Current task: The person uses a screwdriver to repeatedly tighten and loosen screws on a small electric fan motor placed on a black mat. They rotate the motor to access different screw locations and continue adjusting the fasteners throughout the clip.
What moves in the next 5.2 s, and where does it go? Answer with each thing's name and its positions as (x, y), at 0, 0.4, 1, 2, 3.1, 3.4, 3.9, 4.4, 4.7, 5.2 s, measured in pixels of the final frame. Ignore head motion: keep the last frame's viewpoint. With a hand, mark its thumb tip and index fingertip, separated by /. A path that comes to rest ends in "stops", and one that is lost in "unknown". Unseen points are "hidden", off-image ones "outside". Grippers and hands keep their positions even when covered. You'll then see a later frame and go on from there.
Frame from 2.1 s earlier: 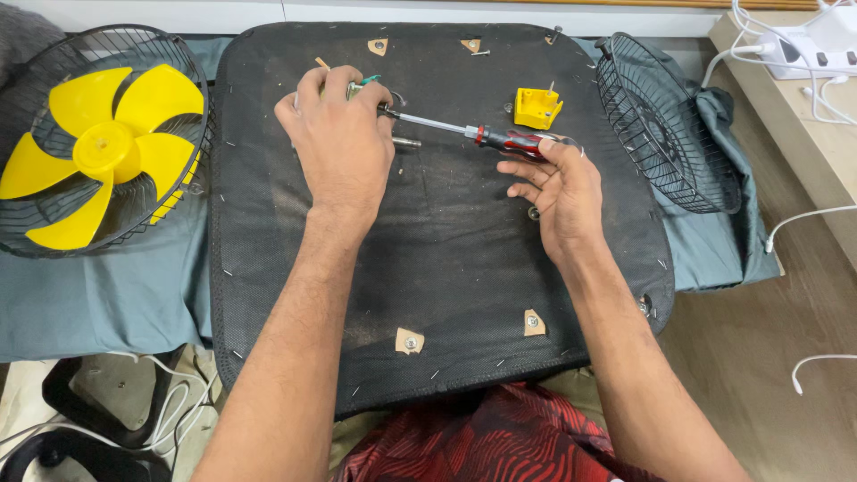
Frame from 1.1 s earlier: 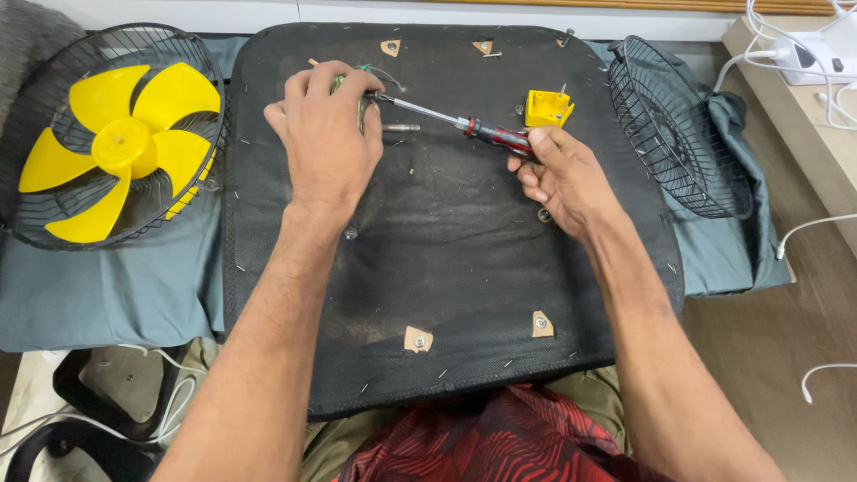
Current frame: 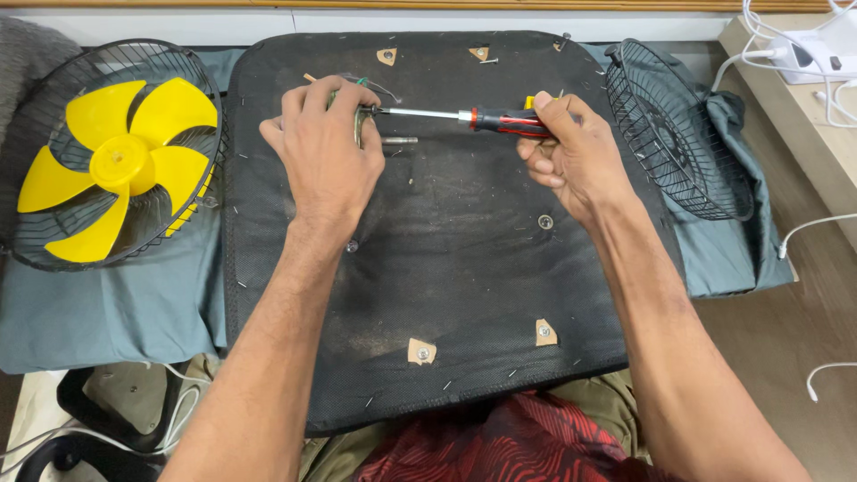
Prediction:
red and black screwdriver: (473, 118) (475, 119) (473, 118) (473, 165) (475, 163) (474, 174) (471, 169) stops
left hand: (367, 126)/(372, 106) (365, 125)/(368, 105) (364, 126)/(357, 89) (373, 138)/(377, 124) (380, 141)/(379, 123) (377, 139)/(383, 122) (372, 135)/(384, 123) (370, 133)/(379, 117) (373, 133)/(380, 124) (366, 135)/(378, 124)
right hand: (545, 92)/(542, 119) (546, 106)/(543, 115) (523, 132)/(533, 111) (506, 169)/(506, 200) (493, 191)/(494, 172) (512, 172)/(484, 195) (494, 181)/(479, 199) (485, 190)/(485, 156) (505, 166)/(487, 182) (501, 182)/(506, 175)

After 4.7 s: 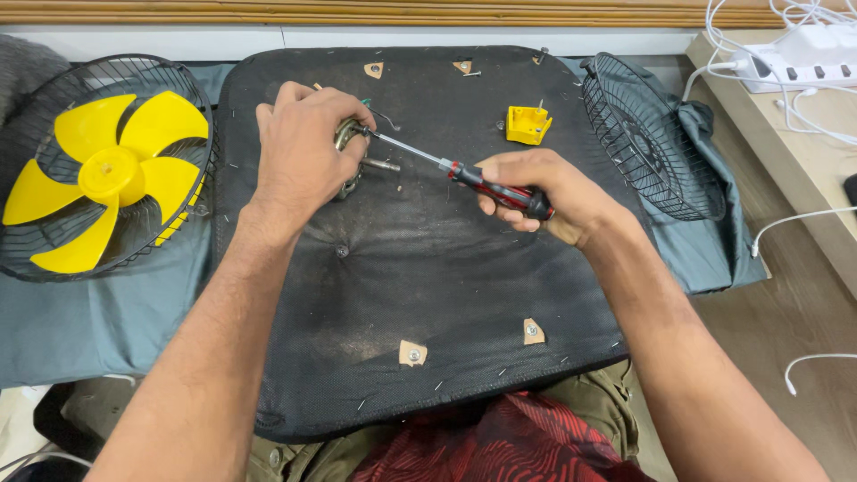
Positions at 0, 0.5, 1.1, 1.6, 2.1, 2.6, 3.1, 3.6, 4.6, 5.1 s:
red and black screwdriver: (455, 171) (453, 167) (455, 167) (454, 164) (456, 156) (458, 162) (454, 155) (453, 158) (455, 161) (459, 151)
right hand: (488, 167)/(471, 184) (485, 183)/(489, 177) (485, 161)/(468, 173) (489, 168)/(489, 172) (482, 183)/(484, 152) (499, 160)/(477, 166) (484, 183)/(483, 149) (497, 155)/(492, 166) (495, 156)/(479, 172) (487, 178)/(488, 147)

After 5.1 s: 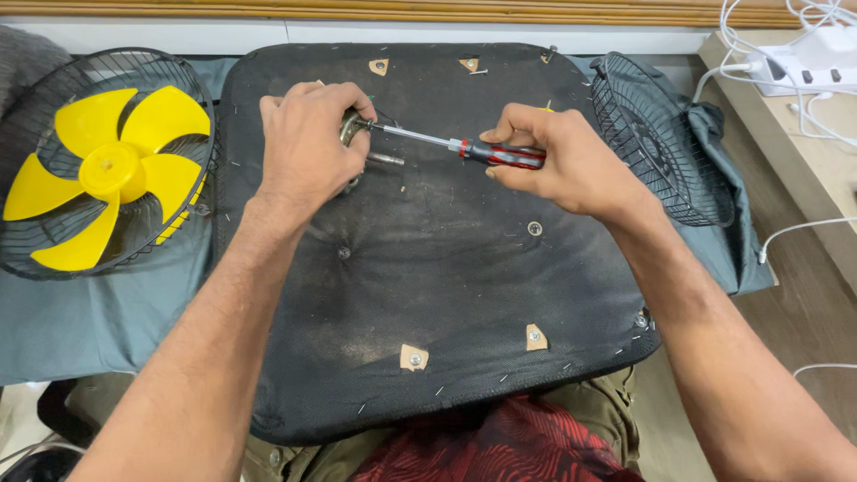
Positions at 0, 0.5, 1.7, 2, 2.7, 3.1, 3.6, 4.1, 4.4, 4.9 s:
red and black screwdriver: (465, 147) (466, 135) (469, 146) (468, 138) (463, 160) (465, 156) (465, 143) (460, 159) (462, 139) (465, 126)
right hand: (493, 175)/(495, 143) (488, 155)/(494, 119) (475, 167)/(484, 132) (491, 160)/(499, 126) (481, 199)/(489, 170) (484, 159)/(488, 177) (494, 167)/(500, 142) (491, 147)/(495, 185) (519, 132)/(499, 141) (554, 69)/(539, 94)

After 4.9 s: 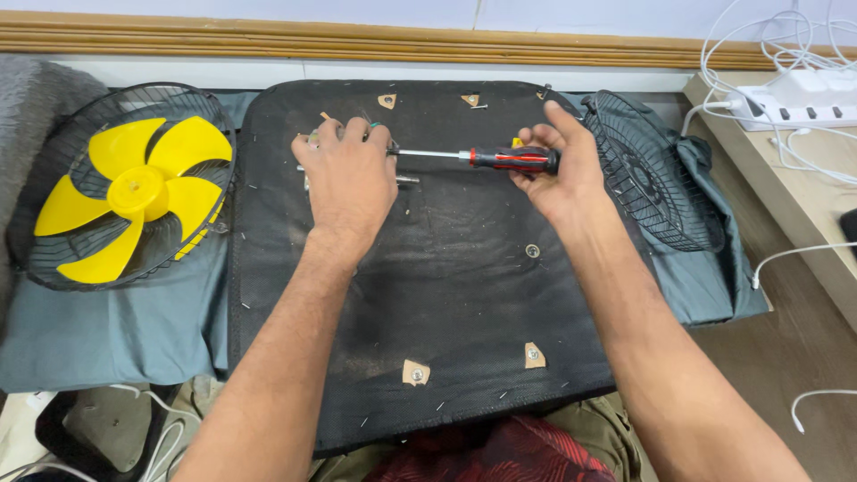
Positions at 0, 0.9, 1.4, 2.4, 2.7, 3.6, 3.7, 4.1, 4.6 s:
red and black screwdriver: (474, 157) (467, 140) (464, 127) (465, 127) (462, 121) (463, 131) stops
small metal fan motor: (351, 161) (336, 157) stops
left hand: (391, 160)/(381, 145) (375, 150)/(377, 137) (370, 154)/(372, 138) (378, 151)/(374, 136) (376, 154)/(370, 135) (373, 149)/(370, 138) (373, 150)/(370, 137) (374, 153)/(365, 136) (371, 154)/(374, 139)
right hand: (555, 108)/(542, 129) (565, 113)/(542, 121) (561, 80)/(554, 96) (526, 94)/(513, 115) (525, 95)/(514, 101) (521, 102)/(518, 116) (524, 103)/(520, 112) (514, 123)/(515, 107) (532, 84)/(523, 116)

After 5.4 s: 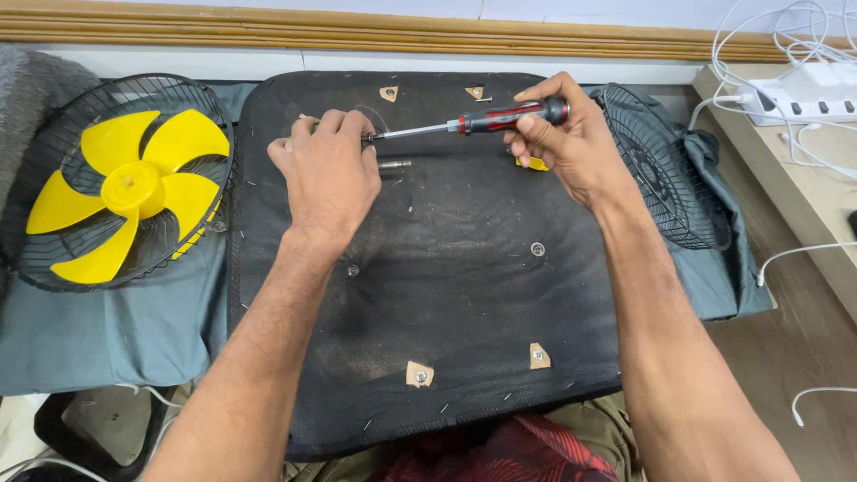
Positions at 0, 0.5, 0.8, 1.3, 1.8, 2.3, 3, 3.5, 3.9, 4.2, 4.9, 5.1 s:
red and black screwdriver: (465, 125) (465, 133) (461, 133) (465, 138) (463, 142) (466, 138) (467, 135) (471, 133) (463, 130) (462, 125) (465, 131) (464, 138)
right hand: (519, 114)/(522, 102) (590, 84)/(558, 110) (577, 88)/(566, 131) (570, 102)/(563, 145) (574, 124)/(545, 134) (566, 92)/(562, 136) (549, 99)/(541, 122) (552, 96)/(525, 101) (536, 81)/(524, 114) (530, 75)/(530, 113) (515, 99)/(514, 125) (508, 130)/(508, 131)

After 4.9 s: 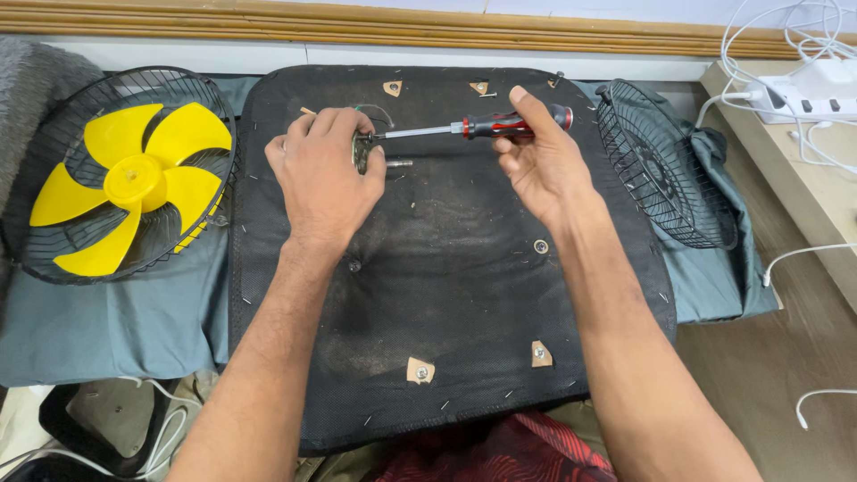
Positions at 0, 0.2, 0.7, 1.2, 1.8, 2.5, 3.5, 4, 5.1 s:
red and black screwdriver: (469, 127) (467, 134) (463, 135) (464, 132) (464, 137) (467, 137) (504, 147) (497, 158) (489, 164)
small metal fan motor: (333, 150) (332, 152) (326, 154) (328, 153) (326, 156) (330, 158) (344, 158) (353, 159) (355, 161)
left hand: (375, 153)/(364, 133) (375, 155)/(364, 136) (363, 153)/(360, 134) (359, 153)/(360, 134) (359, 160)/(347, 120) (390, 163)/(339, 125) (383, 189)/(354, 95) (385, 194)/(333, 114) (405, 159)/(397, 151)
right hand: (518, 95)/(517, 121) (512, 126)/(512, 127) (541, 83)/(515, 133) (524, 109)/(529, 124) (542, 93)/(513, 132) (518, 122)/(526, 117) (562, 147)/(547, 157) (555, 150)/(543, 163) (547, 151)/(529, 163)

